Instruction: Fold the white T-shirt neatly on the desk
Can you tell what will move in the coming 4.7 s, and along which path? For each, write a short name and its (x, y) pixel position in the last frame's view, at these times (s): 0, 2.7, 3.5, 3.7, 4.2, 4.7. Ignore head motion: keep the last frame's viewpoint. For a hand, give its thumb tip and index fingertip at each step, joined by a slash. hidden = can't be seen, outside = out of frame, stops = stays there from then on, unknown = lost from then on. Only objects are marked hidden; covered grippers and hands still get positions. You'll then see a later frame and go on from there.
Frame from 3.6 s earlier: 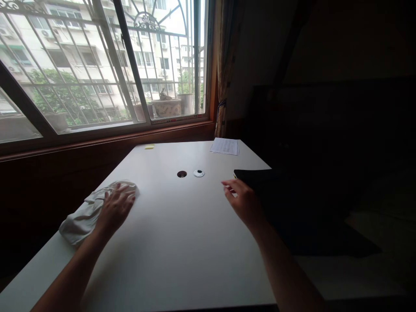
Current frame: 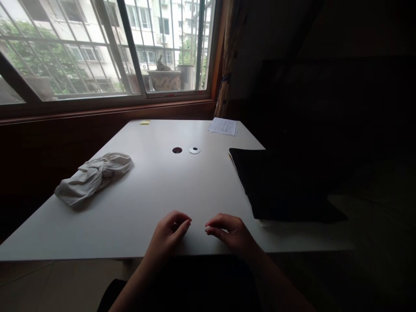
left hand: (191, 220)/(191, 224) (192, 228)/(197, 230) (195, 230)/(197, 231) (194, 231)/(195, 230) (192, 241)/(197, 233) (194, 242)/(196, 239)

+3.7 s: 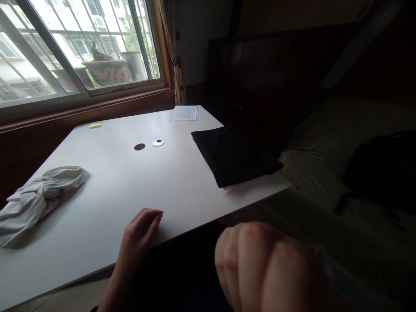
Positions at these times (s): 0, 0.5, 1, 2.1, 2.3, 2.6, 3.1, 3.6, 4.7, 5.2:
black garment: (235, 156) (235, 156) (235, 156) (235, 156) (235, 156) (235, 156) (235, 156) (235, 156) (200, 184) (125, 206)
left hand: (161, 218)/(163, 217) (161, 228)/(164, 219) (163, 228)/(164, 225) (163, 225)/(166, 220) unknown
right hand: (275, 306)/(247, 264) (170, 226)/(173, 227) (165, 228)/(168, 225) (300, 235)/(299, 235) (322, 252)/(321, 258) unknown

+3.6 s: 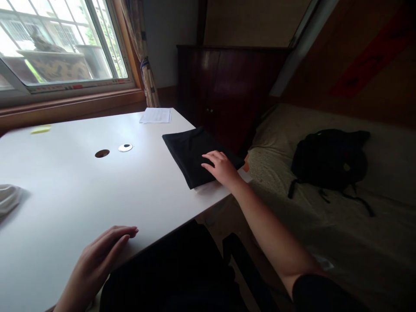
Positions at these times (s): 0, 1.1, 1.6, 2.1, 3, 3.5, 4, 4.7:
black garment: (198, 155) (163, 189) (61, 231) (77, 227) (75, 211) (96, 201) (104, 206) (94, 211)
left hand: (127, 242)/(134, 234) (142, 214)/(142, 200) unknown
right hand: (204, 164)/(201, 158) (92, 206)/(92, 198) (133, 219)/(121, 198) (102, 244)/(95, 217) (133, 164)/(140, 155) (162, 138)/(166, 132) (128, 203)/(127, 200) (116, 201)/(119, 204)

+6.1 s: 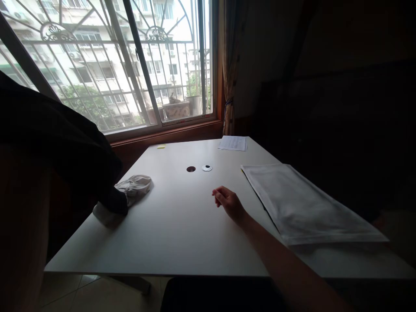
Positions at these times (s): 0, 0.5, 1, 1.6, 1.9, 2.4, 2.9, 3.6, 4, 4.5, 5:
black garment: (144, 196) (127, 191) (120, 194) stops
white T-shirt: (304, 206) (304, 206) (304, 206) (304, 206) (304, 206) (297, 203) (287, 199) (223, 154) (187, 222) (194, 220) (197, 220)
right hand: (214, 192)/(213, 196) (210, 199)/(212, 204) (213, 197)/(213, 204) (225, 185)/(221, 188) (263, 179)/(260, 175) (264, 186)/(270, 188) (284, 158)/(282, 160) (244, 50)/(250, 48) (239, 148)/(241, 149) (229, 189)/(227, 180) (212, 215)/(208, 200)

